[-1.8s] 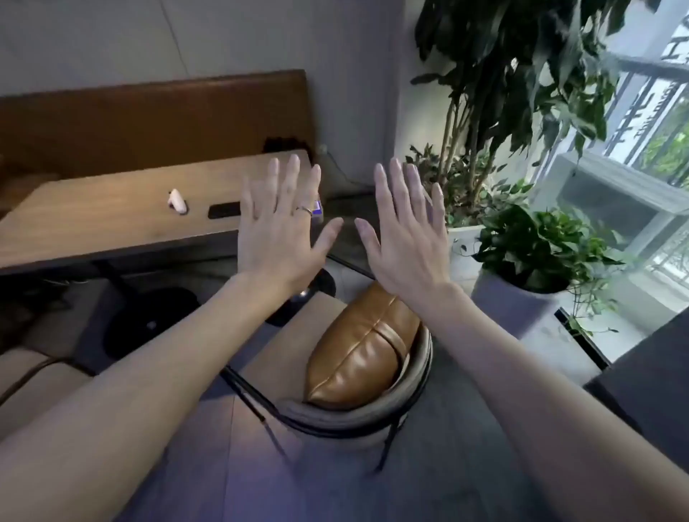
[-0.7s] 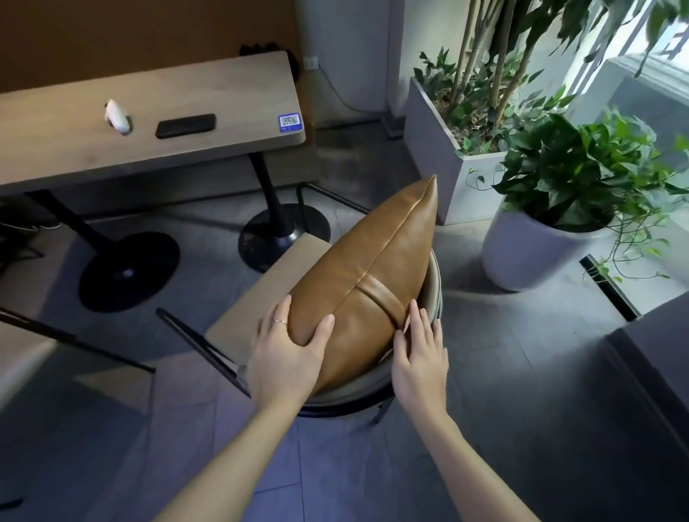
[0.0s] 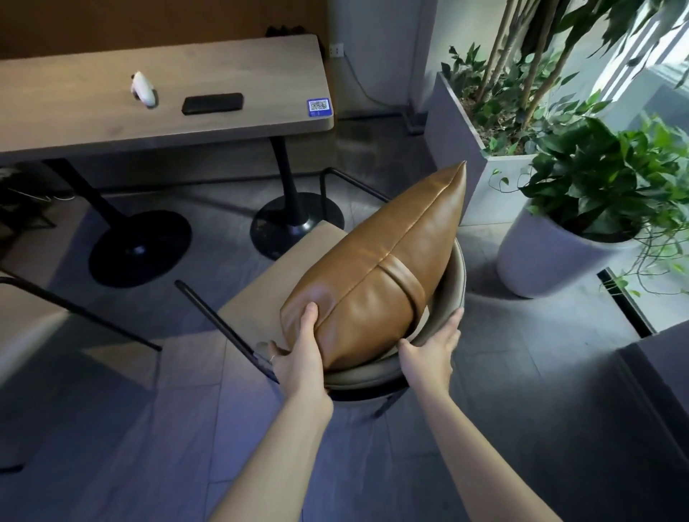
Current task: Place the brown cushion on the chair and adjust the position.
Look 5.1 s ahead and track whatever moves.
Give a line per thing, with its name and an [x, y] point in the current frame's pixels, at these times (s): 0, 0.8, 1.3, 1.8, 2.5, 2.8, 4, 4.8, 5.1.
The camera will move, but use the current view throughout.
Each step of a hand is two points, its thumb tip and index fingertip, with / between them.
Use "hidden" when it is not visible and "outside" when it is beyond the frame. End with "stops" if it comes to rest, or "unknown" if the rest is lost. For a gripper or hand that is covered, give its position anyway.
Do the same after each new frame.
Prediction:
brown leather cushion: [377, 274] [307, 237] [257, 242] [257, 243] [259, 240] [254, 224] [213, 218] [211, 223] [208, 225]
grey chair with black metal frame: [334, 339] [292, 296] [264, 300] [256, 302] [263, 300] [261, 286] [247, 283] [246, 287] [248, 290]
left hand: [311, 295]/[277, 326] [227, 228]/[215, 258] [157, 217]/[152, 237] [142, 236]/[163, 268] [150, 225]/[164, 245] [149, 203]/[159, 224] [320, 190]/[302, 141] [319, 187]/[301, 149] [323, 185]/[306, 149]
right hand: [407, 343]/[461, 309] [291, 285]/[361, 269] [206, 301]/[257, 276] [272, 270]/[323, 248] [275, 266]/[320, 256] [267, 248]/[315, 240] [299, 218]/[314, 213] [300, 216]/[326, 212] [306, 219]/[326, 213]

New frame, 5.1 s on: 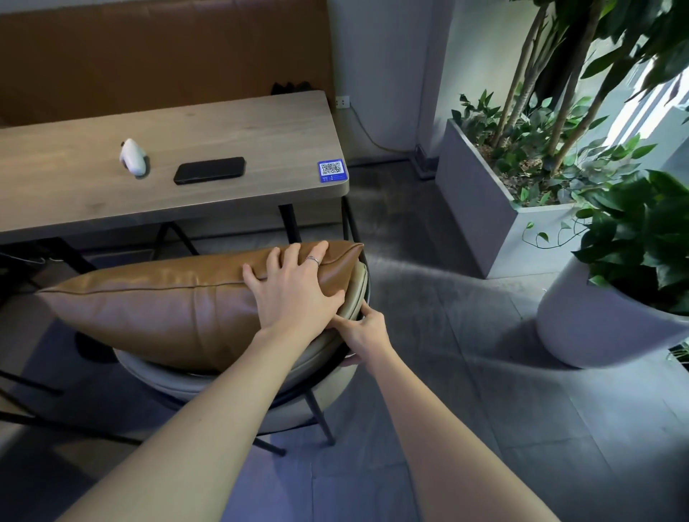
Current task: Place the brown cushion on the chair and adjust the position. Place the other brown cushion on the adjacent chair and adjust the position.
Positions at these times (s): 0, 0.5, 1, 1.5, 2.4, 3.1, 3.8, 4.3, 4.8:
brown leather cushion: [201, 307] [201, 306] [216, 299] [242, 301] [213, 349] stops
grey chair with black metal frame: [248, 382] [252, 382] [272, 373] [291, 330] stops
grey chair with black metal frame: outside outside outside outside outside outside outside outside [16, 463]
left hand: [344, 282]/[320, 236] [341, 286]/[319, 238] [302, 301]/[291, 251] outside unknown
right hand: [321, 320]/[346, 303] [318, 321]/[354, 297] [327, 334]/[344, 329] [73, 330]/[121, 266] unknown

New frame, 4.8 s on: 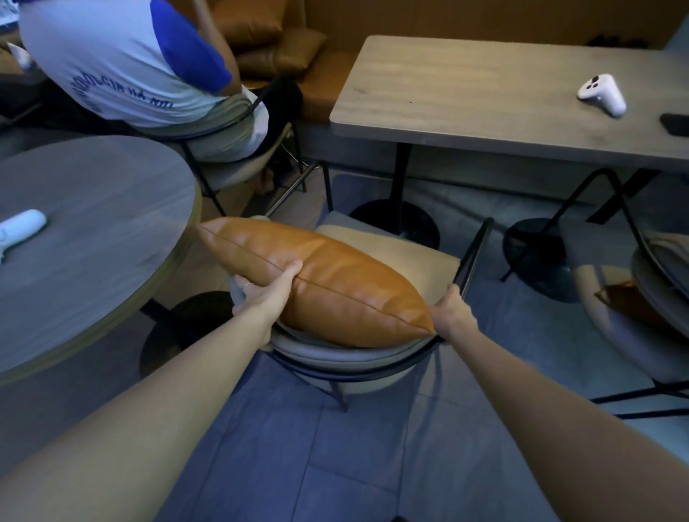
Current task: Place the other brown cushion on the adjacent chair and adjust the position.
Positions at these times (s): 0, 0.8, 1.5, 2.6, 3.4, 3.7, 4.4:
tan leather cushion: [320, 282] [383, 258] [425, 251] [442, 254] [456, 256] [452, 257] [458, 253]
grey chair with black metal frame: [355, 328] [388, 312] [400, 302] [405, 300] [425, 307] stops
left hand: [305, 256]/[237, 274] [366, 223]/[318, 254] [354, 202]/[328, 229] [347, 212]/[328, 238] [340, 213]/[325, 234] [339, 216]/[321, 237] [343, 211]/[326, 232]
right hand: [419, 307]/[447, 294] [486, 281]/[506, 282] [411, 279]/[478, 293] [395, 285]/[405, 296] [352, 293]/[352, 280] [346, 288]/[349, 279] [346, 291]/[349, 276]

